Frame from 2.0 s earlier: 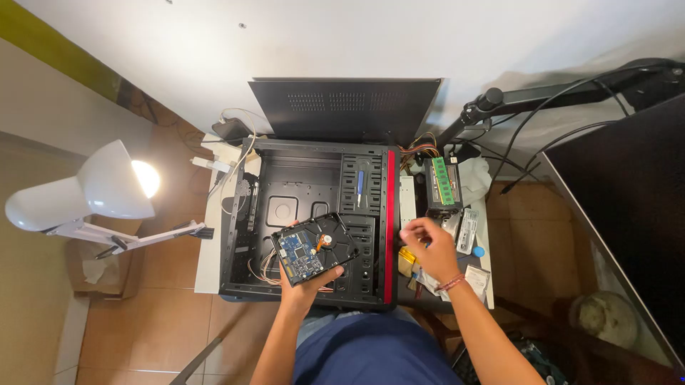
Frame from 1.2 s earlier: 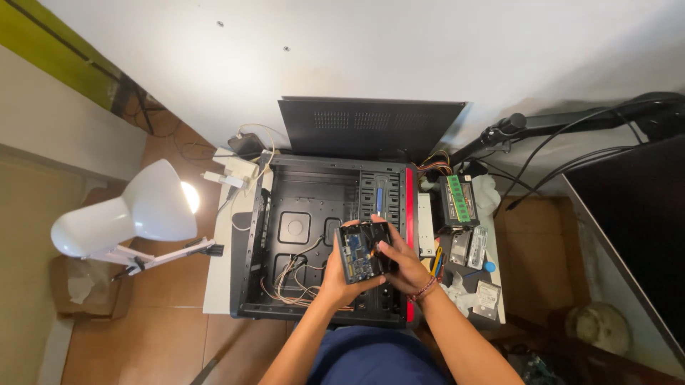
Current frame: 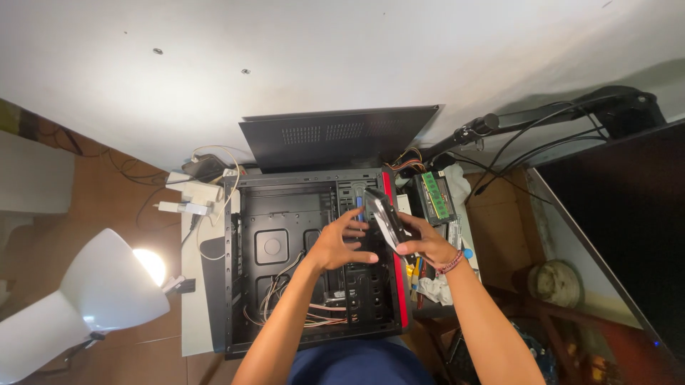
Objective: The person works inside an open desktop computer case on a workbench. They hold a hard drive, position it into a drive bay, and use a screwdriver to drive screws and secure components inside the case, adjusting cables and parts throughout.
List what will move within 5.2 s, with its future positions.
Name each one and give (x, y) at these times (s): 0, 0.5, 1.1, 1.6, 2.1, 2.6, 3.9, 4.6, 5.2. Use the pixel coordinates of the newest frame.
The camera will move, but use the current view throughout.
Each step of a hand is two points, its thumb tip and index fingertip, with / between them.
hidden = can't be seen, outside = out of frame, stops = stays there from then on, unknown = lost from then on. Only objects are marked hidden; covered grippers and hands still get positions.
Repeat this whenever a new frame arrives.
hard drive with blue circuit board: (387, 221) (394, 194) (374, 199) (368, 200) (369, 199) (370, 199) (369, 210) stops
blue-handled screwdriver: (361, 207) (346, 219) (325, 235) (331, 262) (330, 260) (331, 259) (372, 307) (357, 311) (357, 303)
left hand: (373, 259)/(360, 209) (361, 211)/(360, 198) (326, 244)/(316, 220) (334, 277)/(327, 254) (334, 277)/(327, 254) (336, 276)/(327, 253) (346, 324)/(336, 304) (336, 325)/(329, 309) (335, 322)/(323, 306)
right hand: (401, 251)/(385, 218) (395, 222)/(415, 184) (393, 219)/(385, 172) (390, 220)/(375, 176) (387, 223)/(374, 174) (386, 227)/(370, 176) (377, 318)/(374, 310) (357, 324)/(367, 326) (359, 323)/(361, 325)

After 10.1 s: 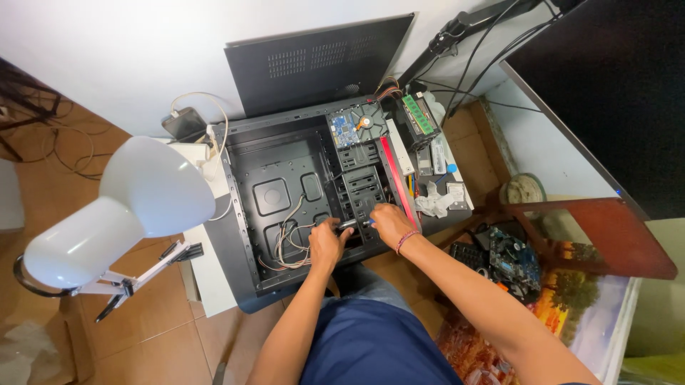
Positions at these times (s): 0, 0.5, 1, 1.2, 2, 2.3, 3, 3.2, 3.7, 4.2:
left hand: (352, 231)/(336, 222) (351, 231)/(336, 221) (351, 230)/(336, 221) (351, 232)/(336, 221) (368, 226)/(371, 218) (361, 228)/(349, 206) (351, 227)/(339, 225) (352, 227)/(338, 224) (352, 228)/(337, 225) (358, 232)/(345, 203)

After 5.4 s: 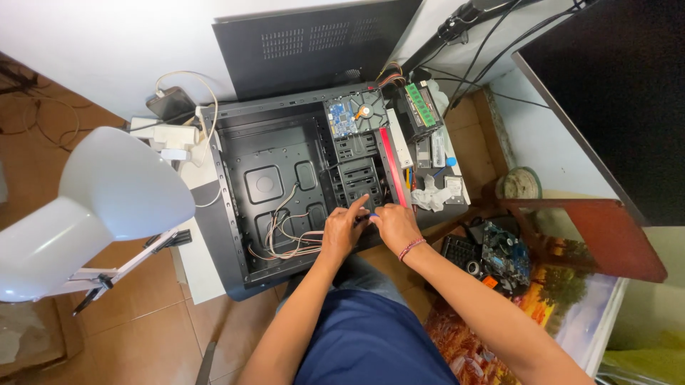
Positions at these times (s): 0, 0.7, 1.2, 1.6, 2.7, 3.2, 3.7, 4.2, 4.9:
blue-handled screwdriver: (370, 217) (368, 216) (367, 217) (371, 217) (373, 215) (367, 215) (373, 207) (396, 193) (395, 192)
left hand: (366, 224)/(366, 195) (365, 224)/(364, 194) (364, 224)/(362, 190) (369, 224)/(368, 190) (367, 222)/(361, 185) (366, 221)/(366, 187) (362, 225)/(357, 189) (347, 227)/(335, 192) (342, 206)/(326, 193)
right hand: (371, 219)/(380, 219) (369, 221)/(379, 222) (365, 222)/(367, 214) (371, 221)/(376, 214) (369, 219)/(373, 212) (368, 220)/(374, 219) (367, 215)/(370, 210) (393, 193)/(391, 198) (394, 197)/(392, 199)

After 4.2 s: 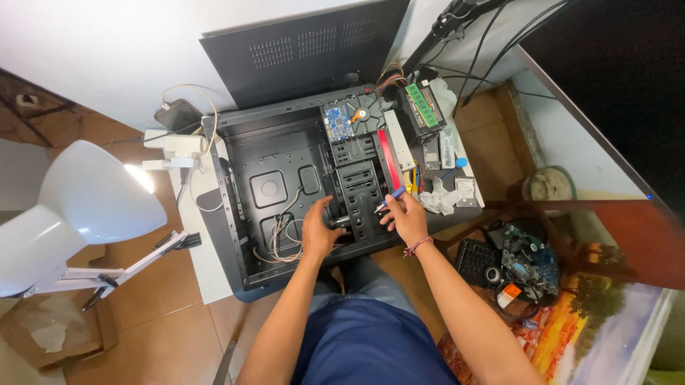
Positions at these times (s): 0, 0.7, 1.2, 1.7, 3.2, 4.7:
blue-handled screwdriver: (393, 197) (391, 196) (394, 199) (375, 209) (356, 221) (363, 222)
left hand: (344, 233)/(329, 198) (340, 211)/(325, 199) (336, 212)/(326, 203) (337, 214)/(332, 205) (331, 225)/(329, 214) (367, 226)/(364, 220)
right hand: (390, 197)/(389, 202) (389, 201)/(388, 203) (391, 205)/(391, 199) (371, 213)/(373, 210) (356, 222)/(360, 215) (353, 227)/(364, 217)

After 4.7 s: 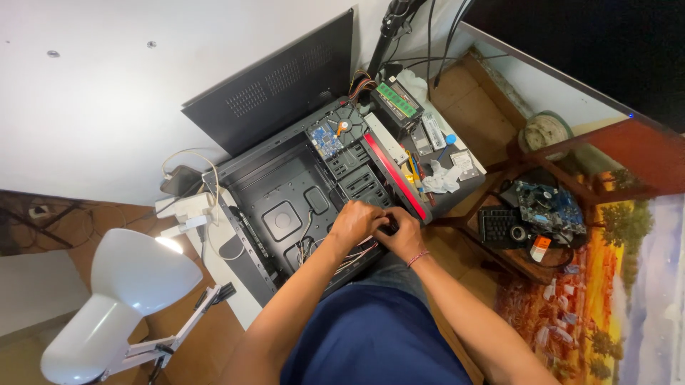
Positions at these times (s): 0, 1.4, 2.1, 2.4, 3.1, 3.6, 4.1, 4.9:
blue-handled screwdriver: (383, 219) (380, 217) (381, 220) (377, 223) (378, 218) (370, 217) (375, 220) (369, 212)
left hand: (387, 222)/(382, 217) (382, 220)/(374, 210) (360, 229)/(344, 225) stops
right hand: (375, 226)/(382, 214) (382, 221)/(386, 220) (382, 222)/(391, 225) (379, 226)/(383, 226) (379, 218)/(390, 218) (376, 223)/(376, 222) (375, 223)/(386, 224) (377, 220)/(377, 219)

